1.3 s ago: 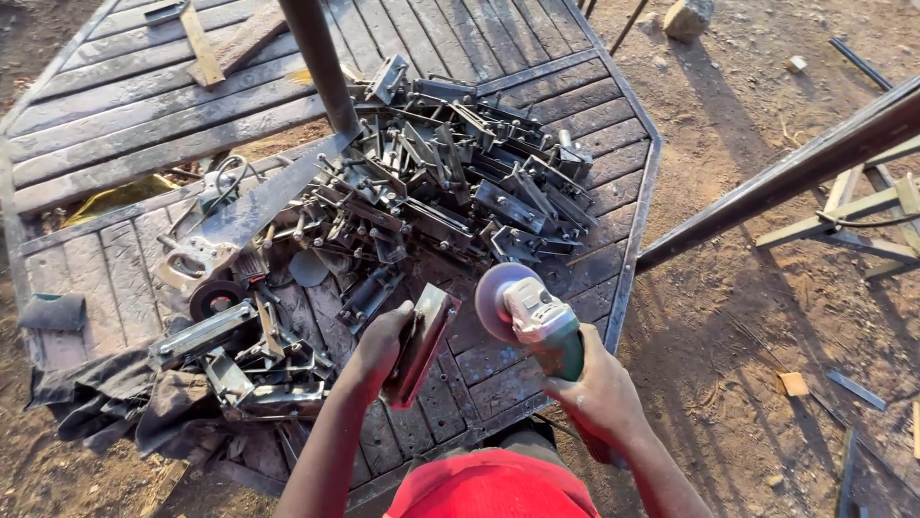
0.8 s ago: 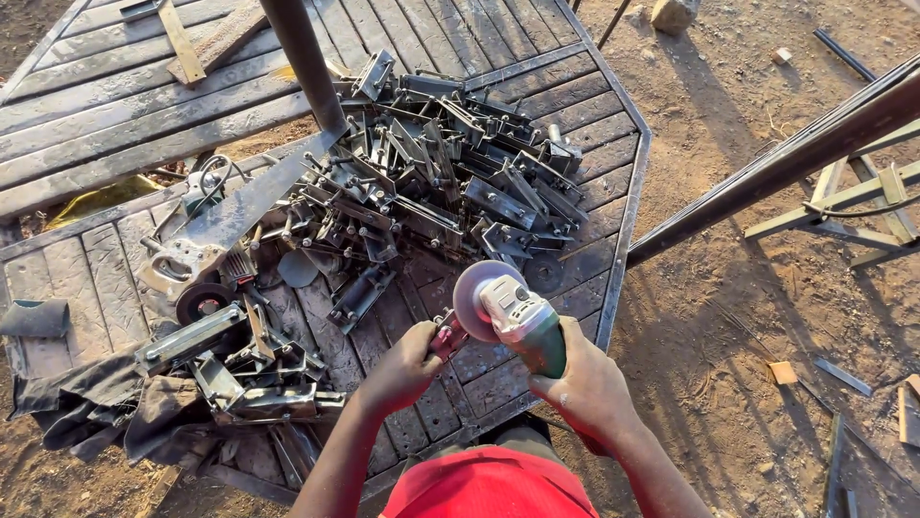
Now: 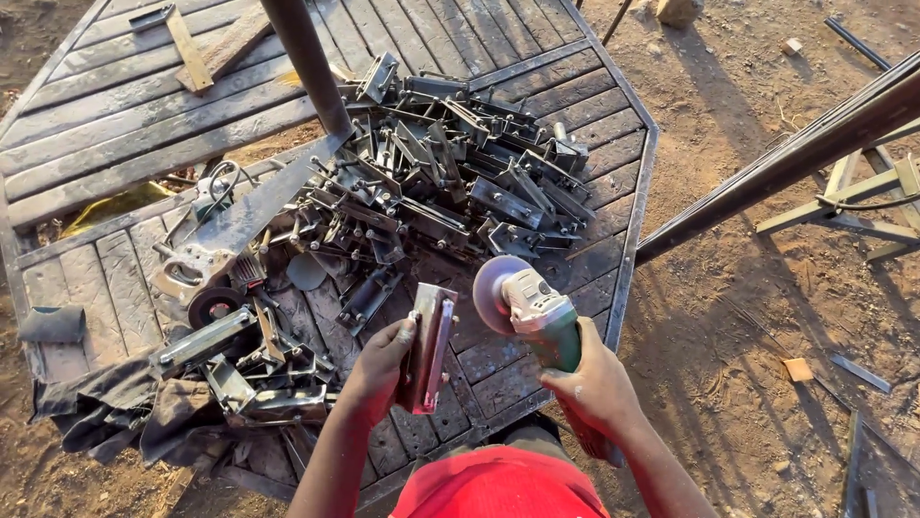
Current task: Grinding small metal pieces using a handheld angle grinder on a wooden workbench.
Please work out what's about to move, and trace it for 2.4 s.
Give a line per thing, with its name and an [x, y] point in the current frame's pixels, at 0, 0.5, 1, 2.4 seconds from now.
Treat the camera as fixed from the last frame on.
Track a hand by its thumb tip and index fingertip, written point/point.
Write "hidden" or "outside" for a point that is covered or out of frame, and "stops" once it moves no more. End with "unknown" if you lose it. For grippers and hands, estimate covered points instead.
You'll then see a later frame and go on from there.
green angle grinder: [548, 328] [537, 332] [532, 338] [636, 363]
rectangular steel bracket with bolts: [428, 348] [413, 332] [396, 328] [322, 305]
left hand: [409, 324]/[430, 338] [380, 310]/[410, 313] [347, 315]/[392, 305] [544, 223]/[534, 224]
right hand: [540, 375]/[565, 334] [532, 384]/[552, 342] [533, 392]/[547, 339] [633, 355]/[610, 353]

